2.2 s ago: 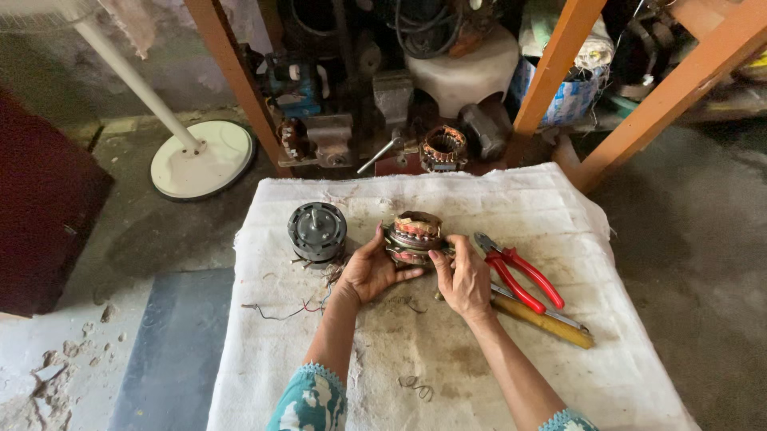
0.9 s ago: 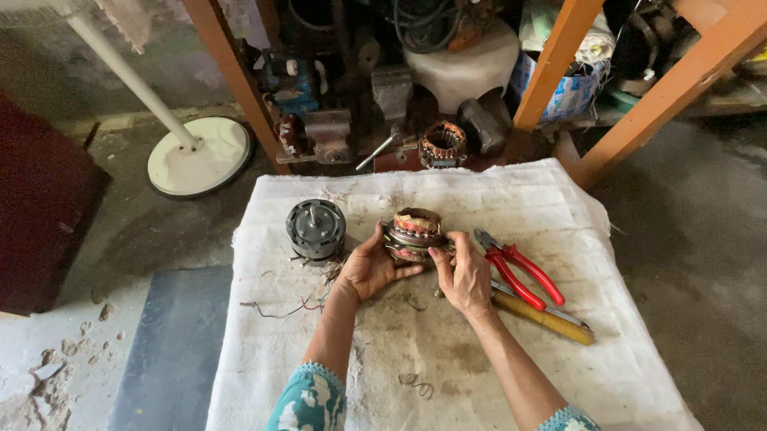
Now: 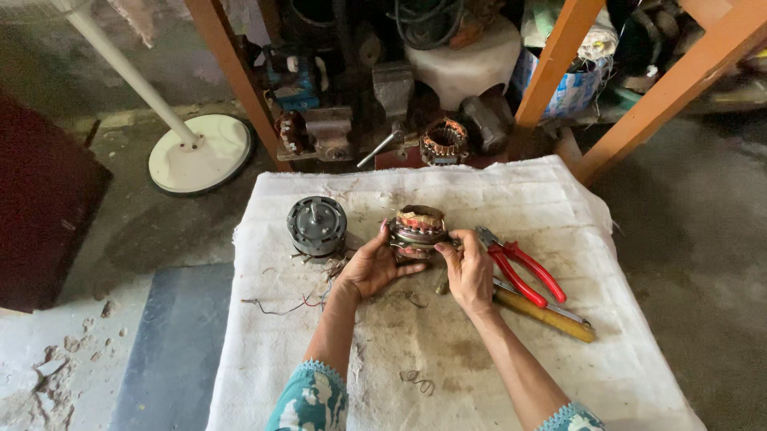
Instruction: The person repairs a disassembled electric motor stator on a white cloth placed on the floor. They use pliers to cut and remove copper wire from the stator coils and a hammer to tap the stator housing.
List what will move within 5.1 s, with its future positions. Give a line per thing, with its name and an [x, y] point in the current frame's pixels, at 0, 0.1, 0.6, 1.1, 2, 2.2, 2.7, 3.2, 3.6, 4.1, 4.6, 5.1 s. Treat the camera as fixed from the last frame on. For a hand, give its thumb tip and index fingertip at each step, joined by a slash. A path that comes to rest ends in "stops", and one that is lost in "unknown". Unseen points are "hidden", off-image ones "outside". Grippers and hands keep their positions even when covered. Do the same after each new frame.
motor stator with copper coils and metal mounting ring: [418, 232] [420, 232] [421, 233] [425, 229] [415, 214] [416, 218] [422, 219] [424, 219] [425, 214] stops
left hand: [382, 224]/[412, 222] [384, 224]/[415, 224] [388, 232]/[413, 224] [395, 241]/[411, 228] [384, 227]/[414, 229] [384, 227]/[416, 231] [392, 230]/[423, 236] [388, 228]/[423, 244] [420, 264]/[404, 235] [412, 237]/[394, 226] [410, 232]/[397, 224] [403, 229]/[396, 230]
right hand: [439, 242]/[455, 236] [441, 240]/[455, 234] [445, 241]/[456, 231] [448, 239]/[459, 234] [456, 212]/[454, 211] [452, 212]/[452, 212] [459, 213]/[459, 214] [457, 214]/[459, 208] stops

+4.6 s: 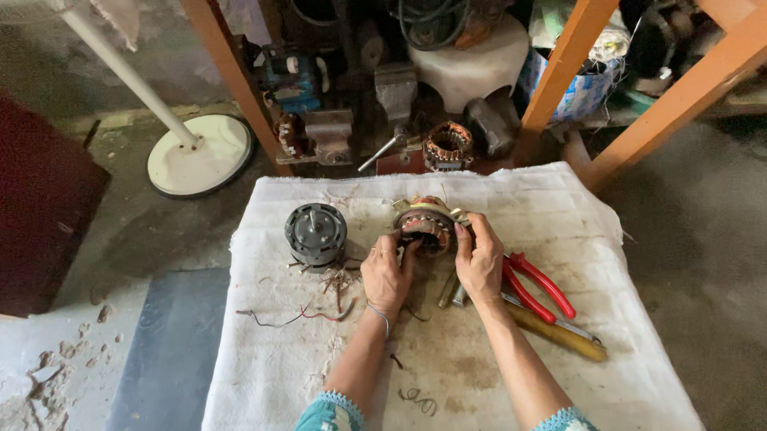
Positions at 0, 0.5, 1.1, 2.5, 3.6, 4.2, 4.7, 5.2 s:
motor stator with copper coils and metal mounting ring: [427, 225] [427, 224] [426, 224] [429, 230] [425, 231] [427, 237] [431, 242] [431, 243]
left hand: [412, 244]/[399, 235] [404, 241]/[397, 242] [395, 238]/[394, 236] [390, 236]/[389, 236] [392, 242]/[389, 222] [392, 247]/[389, 235] [397, 261]/[396, 256] [403, 265]/[397, 259]
right hand: [459, 223]/[463, 216] [461, 222]/[465, 215] [460, 220]/[465, 213] [425, 248]/[461, 226] [432, 241]/[467, 224] [436, 247]/[467, 225] [449, 248]/[468, 218] [452, 247]/[467, 219]

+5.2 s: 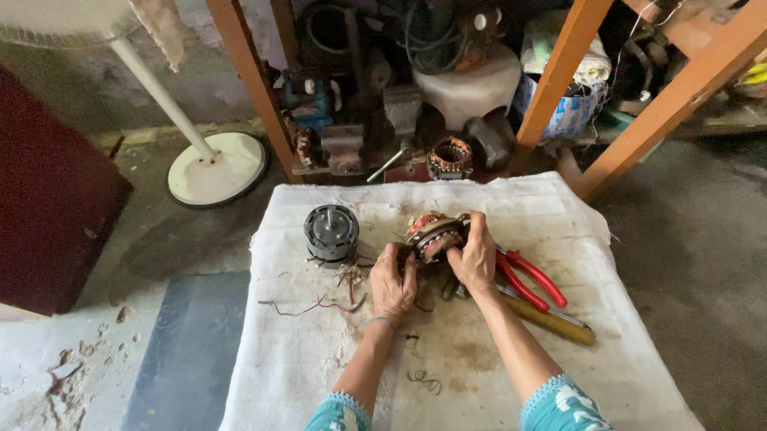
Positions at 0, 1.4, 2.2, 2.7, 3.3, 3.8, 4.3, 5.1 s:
hammer with wooden handle: [532, 315] [532, 315] [532, 315] [530, 318] [554, 237] [504, 234] [490, 237] [488, 236]
right hand: [454, 242]/[467, 215] [448, 241]/[467, 223] [483, 303]/[487, 281] [502, 318]/[507, 294] [548, 241]/[549, 229] [497, 238]/[497, 228] [487, 240]/[484, 232] [491, 246]/[477, 232]

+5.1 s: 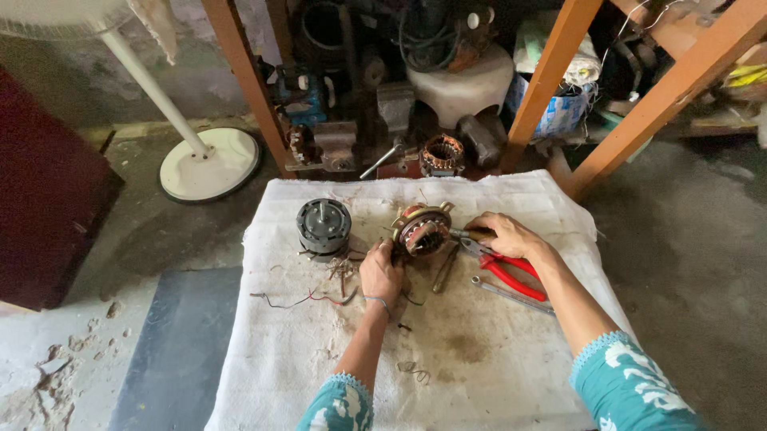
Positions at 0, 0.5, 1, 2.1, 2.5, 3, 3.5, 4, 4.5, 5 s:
motor stator with copper coils and metal mounting ring: [423, 229] [426, 239] [427, 240] [429, 244] [430, 249] [432, 246] [432, 246] [428, 239] stops
hammer with wooden handle: [478, 235] [479, 232] [482, 235] [462, 228] [456, 227] [458, 225] [466, 230] stops
right hand: [481, 243]/[467, 230] [486, 236]/[481, 227] [492, 237]/[487, 228] [460, 228]/[457, 222] [452, 230]/[449, 222] [456, 233]/[447, 220] [462, 261]/[459, 195] [442, 258]/[474, 195] [435, 248]/[471, 192] [437, 247]/[471, 198]

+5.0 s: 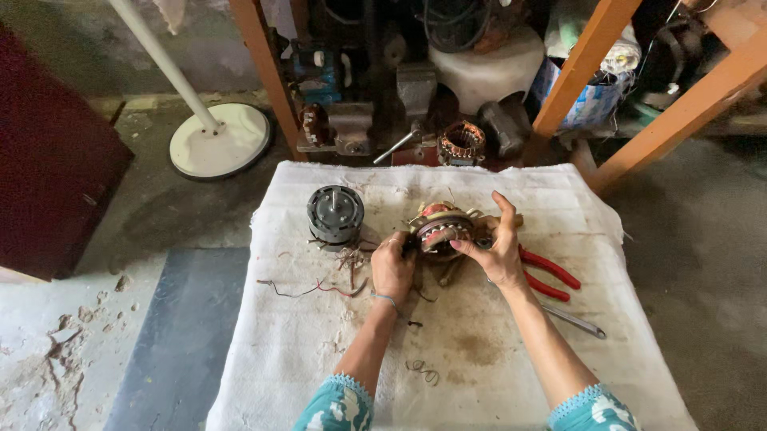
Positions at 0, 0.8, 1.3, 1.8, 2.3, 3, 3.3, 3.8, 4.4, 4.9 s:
motor stator with copper coils and metal mounting ring: [441, 230] [446, 239] [449, 238] [448, 235] [447, 240] [453, 239] stops
short thin dark wire piece: [425, 298] [425, 298] [425, 298] [425, 298] [425, 298] [430, 289] [432, 285] [436, 278] [428, 275] [423, 289]
left hand: [414, 249]/[409, 239] [412, 253]/[408, 243] [420, 257]/[413, 247] [420, 255]/[412, 241] [422, 262]/[411, 243] [412, 266]/[406, 256] [411, 266]/[408, 259] [401, 268]/[401, 257] [430, 284]/[422, 286] [420, 283]/[411, 293]
right hand: [453, 243]/[492, 192] [448, 249]/[490, 210] [452, 239]/[491, 208] [448, 236]/[490, 206] [473, 250]/[508, 224] [418, 367]/[431, 322] [415, 350]/[432, 332] [438, 305]/[449, 312] [440, 313]/[435, 301] [445, 312]/[450, 301]

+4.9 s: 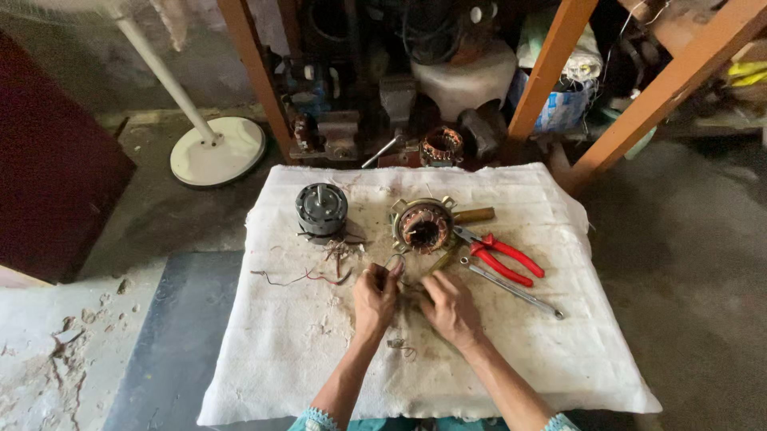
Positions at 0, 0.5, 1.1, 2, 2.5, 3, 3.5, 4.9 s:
red-handled cutting pliers: [496, 254] [484, 240] [485, 243] [488, 230] [460, 259] [455, 258] [456, 257] [441, 258]
left hand: [396, 267]/[389, 278] [413, 246]/[394, 215] [405, 231]/[399, 233] [390, 237]/[400, 242] [410, 243]/[392, 225] [408, 230]/[401, 234] [411, 234]/[396, 223] [394, 234]/[397, 239]
right hand: [420, 292]/[424, 282] [479, 255]/[503, 239] [482, 259]/[499, 252] [492, 240]/[504, 242] [451, 270]/[465, 258] [449, 272]/[461, 257] [449, 270]/[465, 258] [437, 280]/[444, 280]

